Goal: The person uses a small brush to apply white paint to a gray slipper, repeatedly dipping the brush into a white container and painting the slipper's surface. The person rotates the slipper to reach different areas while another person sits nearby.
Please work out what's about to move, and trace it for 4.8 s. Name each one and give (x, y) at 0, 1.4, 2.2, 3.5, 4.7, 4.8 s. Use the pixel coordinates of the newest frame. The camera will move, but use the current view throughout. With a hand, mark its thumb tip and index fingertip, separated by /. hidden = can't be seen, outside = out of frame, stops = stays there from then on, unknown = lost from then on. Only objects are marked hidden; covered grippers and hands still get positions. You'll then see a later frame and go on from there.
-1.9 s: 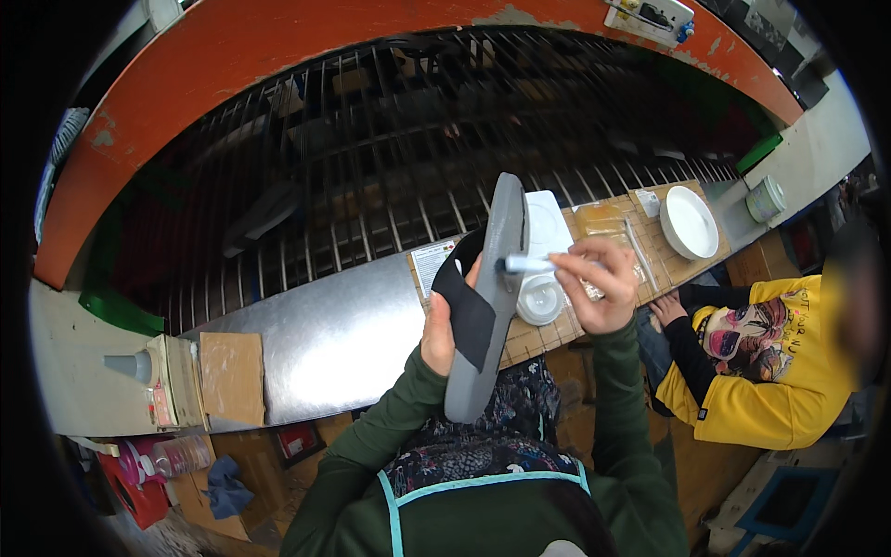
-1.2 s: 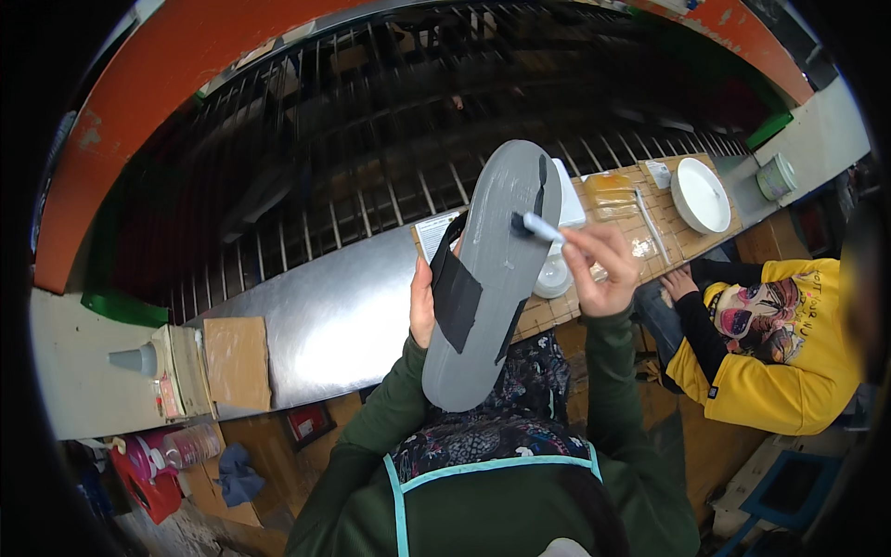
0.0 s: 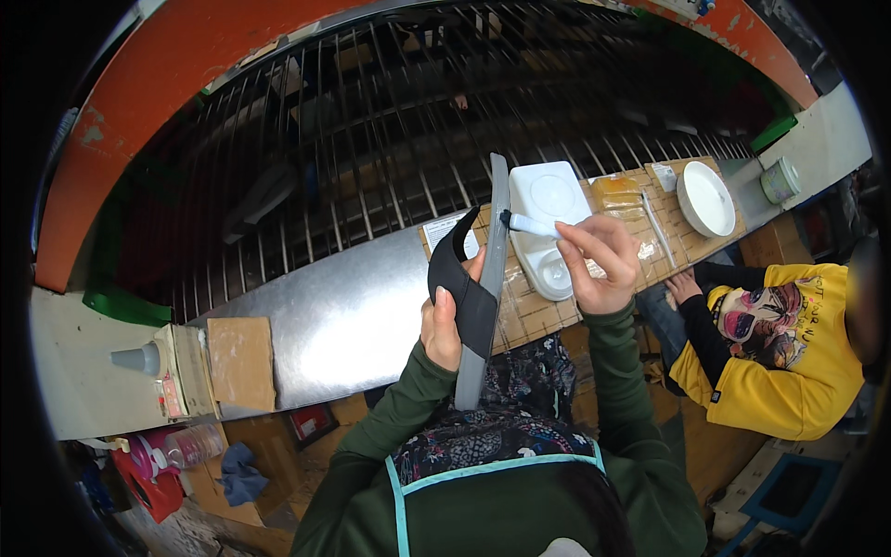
gray slipper with black strap: (484, 283) (483, 276) (491, 280) (465, 277) (483, 275) (485, 275)
small white brush with dark bristles: (540, 228) (532, 266) (543, 237) (576, 276) (539, 272) (538, 270)
left hand: (439, 286)/(473, 249) (438, 266)/(466, 230) (415, 261)/(477, 240) (499, 333)/(419, 229) (508, 354)/(461, 236) (509, 358)/(464, 235)
right hand: (559, 245)/(561, 223) (550, 273)/(548, 254) (558, 257)/(558, 237) (583, 295)/(582, 288) (555, 284)/(558, 266) (554, 282)/(558, 264)

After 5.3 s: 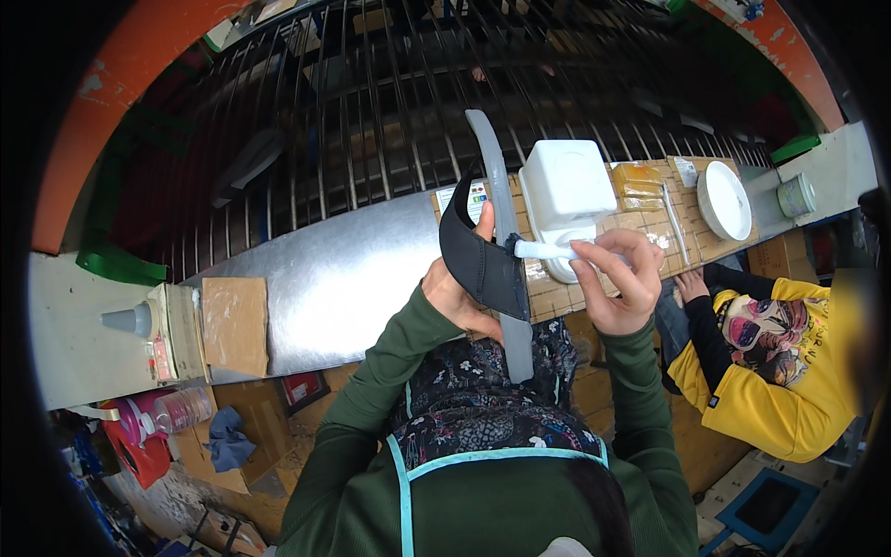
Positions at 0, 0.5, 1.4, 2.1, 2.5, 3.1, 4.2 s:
gray slipper with black strap: (498, 251) (499, 247) (496, 238) (492, 236) (500, 247) (484, 244) (464, 231)
small white brush with dark bristles: (551, 252) (554, 261) (551, 280) (547, 296) (546, 262) (536, 310) (535, 282)
left hand: (508, 347)/(494, 222) (507, 343)/(501, 230) (504, 322)/(488, 197) (502, 319)/(473, 183) (506, 319)/(460, 176) (509, 296)/(439, 169) (496, 322)/(441, 177)
right hand: (573, 263)/(577, 243) (574, 272)/(577, 252) (571, 286)/(574, 267) (570, 300)/(569, 281) (564, 273)/(566, 256) (551, 306)/(546, 292) (556, 297)/(558, 279)

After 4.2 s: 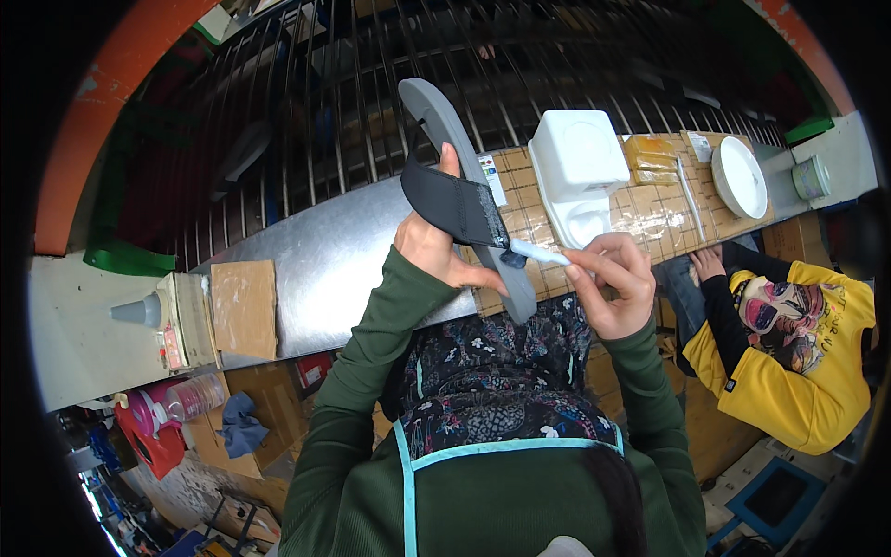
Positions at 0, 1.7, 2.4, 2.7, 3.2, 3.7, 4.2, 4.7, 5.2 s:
gray slipper with black strap: (469, 203) (470, 188) (469, 182) (472, 183) (485, 171) (493, 170) (502, 192) (533, 253) (543, 268)
small white brush with dark bristles: (546, 256) (545, 257) (551, 263) (555, 260) (570, 235) (572, 217) (564, 209) (560, 212) (567, 200)
left hand: (506, 298)/(443, 148) (495, 285)/(441, 127) (484, 270)/(427, 111) (492, 249)/(425, 105) (492, 186)/(438, 102) (481, 150)/(484, 135) (464, 161)/(514, 186) (484, 194)/(540, 234) (496, 209)/(538, 249)
right hand: (568, 271)/(570, 252) (573, 267)/(572, 248) (576, 269)/(577, 249) (580, 266)/(581, 247) (590, 248)/(593, 223) (593, 228)/(596, 202) (585, 217)/(586, 191) (583, 215)/(579, 192) (591, 211)/(592, 186)

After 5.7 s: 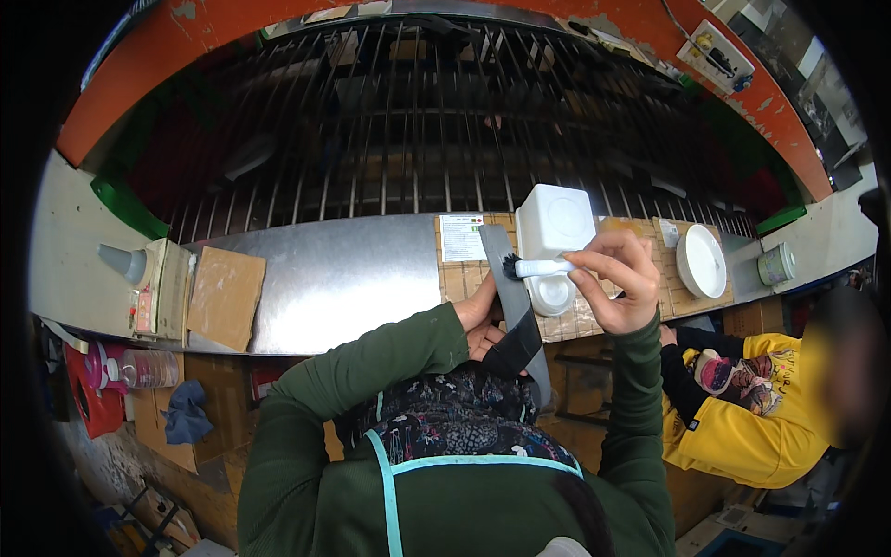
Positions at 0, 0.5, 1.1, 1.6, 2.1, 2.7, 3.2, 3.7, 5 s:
gray slipper with black strap: (517, 319) (523, 328) (523, 332) (518, 334) (517, 339) (518, 341) (516, 342) (519, 343) (481, 321)
small white brush with dark bristles: (550, 267) (551, 270) (551, 285) (548, 301) (555, 302) (548, 282) (552, 308) (572, 297) (495, 245)
left hand: (490, 255)/(521, 306) (493, 261)/(536, 314) (492, 255)/(530, 311) (487, 255)/(528, 315) (489, 262)/(529, 323) (496, 268)/(529, 321) (493, 272)/(529, 328) (505, 274)/(532, 322) (508, 291)/(522, 255)
right hand: (571, 275)/(572, 254) (571, 277)/(573, 259) (573, 288)/(572, 271) (574, 300)/(570, 286) (573, 299)/(574, 283) (572, 286)/(570, 270) (575, 313)/(575, 297) (582, 303)/(552, 297) (527, 260)/(530, 237)

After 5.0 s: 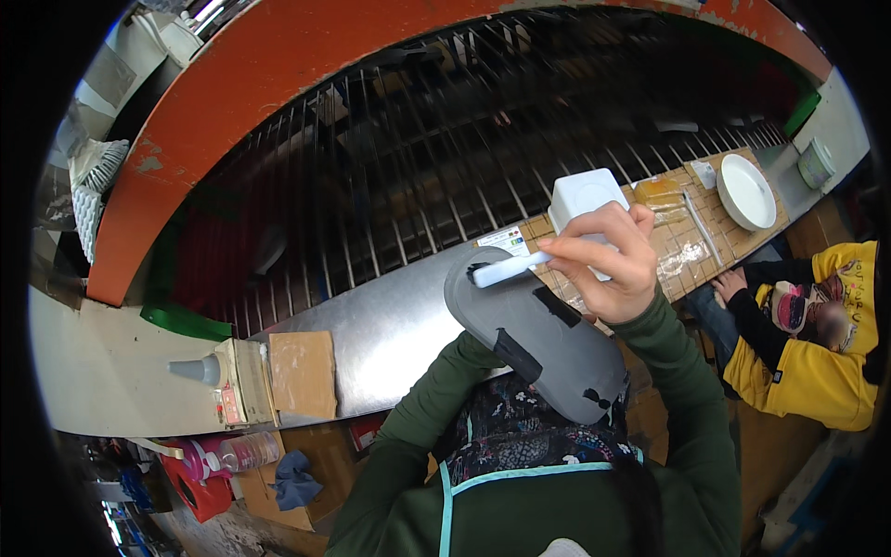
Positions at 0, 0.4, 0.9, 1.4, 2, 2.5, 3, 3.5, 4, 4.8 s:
gray slipper with black strap: (536, 336) (536, 330) (519, 326) (502, 284) (469, 284) (469, 296) (493, 285) (538, 273) (538, 276) (543, 286)
small white brush with dark bristles: (519, 266) (519, 254) (564, 304) (640, 318) (635, 298) (631, 279) (629, 294) (598, 298) (578, 276) (591, 251)
left hand: (552, 301)/(558, 258) (576, 325)/(576, 267) (517, 285)/(557, 282) (438, 242)/(461, 234) (438, 288)/(440, 266) (440, 313)/(442, 280) (471, 304)/(465, 284) (531, 298)/(517, 281) (540, 320)/(528, 294) (537, 335)/(524, 302)
right hand: (556, 268)/(548, 248) (556, 254)/(548, 238) (594, 300)/(592, 286) (600, 341)/(616, 287) (639, 314)/(642, 309) (649, 290)/(648, 282) (643, 298)/(636, 308) (613, 314)/(615, 293) (599, 294)/(596, 274) (613, 266)/(614, 241)

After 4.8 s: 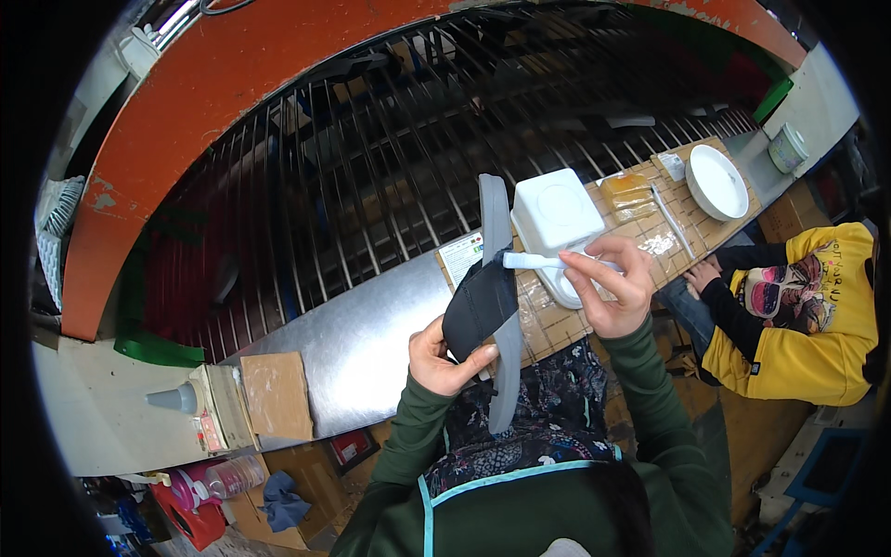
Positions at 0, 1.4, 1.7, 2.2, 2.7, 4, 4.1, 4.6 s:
gray slipper with black strap: (496, 299) (497, 294) (494, 290) (494, 286) (489, 280) (467, 265) (466, 268) (470, 280)
small white brush with dark bristles: (543, 262) (546, 286) (545, 291) (545, 295) (544, 299) (531, 325) (530, 337) (523, 282)
left hand: (493, 351)/(478, 317) (489, 341)/(477, 302) (485, 336)/(475, 298) (485, 331)/(474, 291) (483, 321)/(470, 286) (458, 286)/(446, 266) (455, 286)/(442, 264) (460, 311)/(430, 263)
right hand: (568, 275)/(566, 250) (572, 288)/(566, 269) (571, 293)/(563, 272) (571, 294)/(564, 275) (568, 298)/(562, 279) (551, 325)/(545, 308) (550, 324)/(544, 307) (541, 298)/(534, 280)

